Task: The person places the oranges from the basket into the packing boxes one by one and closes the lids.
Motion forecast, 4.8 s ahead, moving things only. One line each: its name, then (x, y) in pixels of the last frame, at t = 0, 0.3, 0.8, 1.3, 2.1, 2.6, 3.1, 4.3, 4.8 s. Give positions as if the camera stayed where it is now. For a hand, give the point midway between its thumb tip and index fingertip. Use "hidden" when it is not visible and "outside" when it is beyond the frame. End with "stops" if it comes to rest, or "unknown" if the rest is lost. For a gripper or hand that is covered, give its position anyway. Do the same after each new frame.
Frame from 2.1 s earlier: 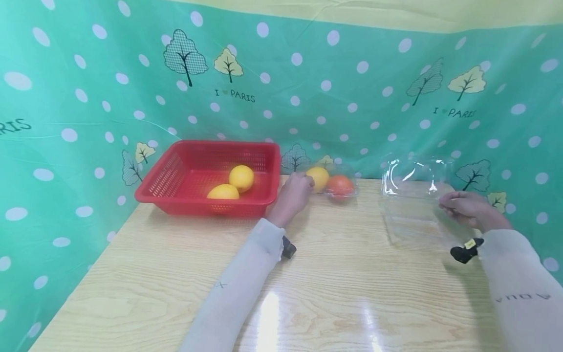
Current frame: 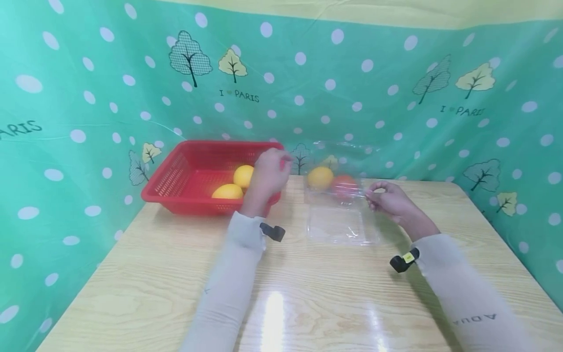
orange: (228, 196) (228, 196) (228, 196) (228, 196) (232, 193) (234, 191) (233, 183) (288, 171) (321, 195)
left hand: (287, 160) (272, 158) (256, 166) (248, 175) (234, 193) (235, 194) (238, 184) (295, 170) (326, 199)

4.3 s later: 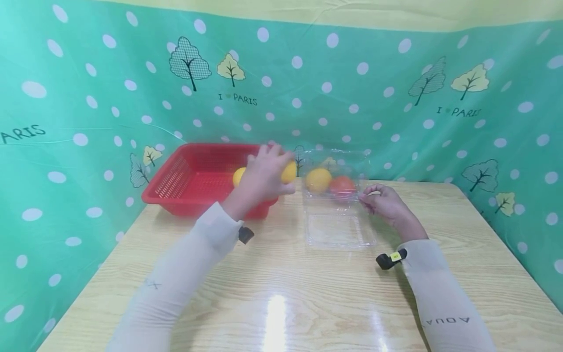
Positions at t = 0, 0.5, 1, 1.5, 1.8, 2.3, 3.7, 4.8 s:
orange: (283, 171) (316, 195) (326, 220) stops
left hand: (291, 171) (322, 200) (331, 227) (331, 229) (330, 231) (330, 232) (289, 191) (250, 182)

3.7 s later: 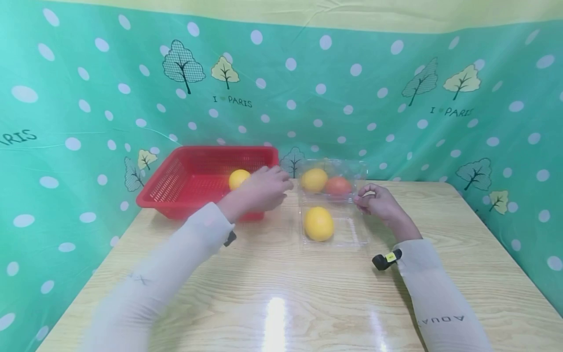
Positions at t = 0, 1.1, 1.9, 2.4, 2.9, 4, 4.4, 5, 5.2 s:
orange: (239, 181) (242, 182) (242, 184) (241, 182) (242, 181) (276, 173) (299, 186) (332, 199) (339, 203)
left hand: (284, 193) (245, 184) (244, 183) (243, 183) (245, 182) (281, 174) (306, 188) (339, 203) (346, 207)

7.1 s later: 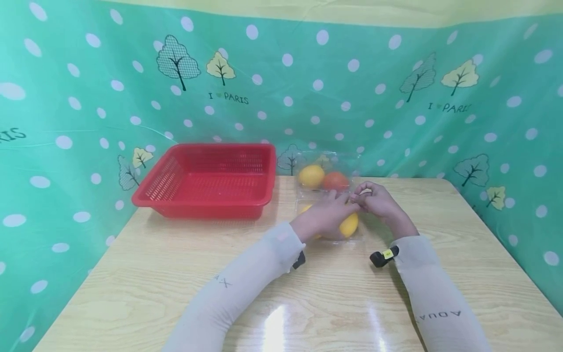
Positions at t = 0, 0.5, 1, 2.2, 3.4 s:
left hand: (356, 222) (354, 213) (338, 182) (299, 153) (299, 166)
right hand: (352, 197) (354, 197) (353, 198) (352, 197) (361, 169)

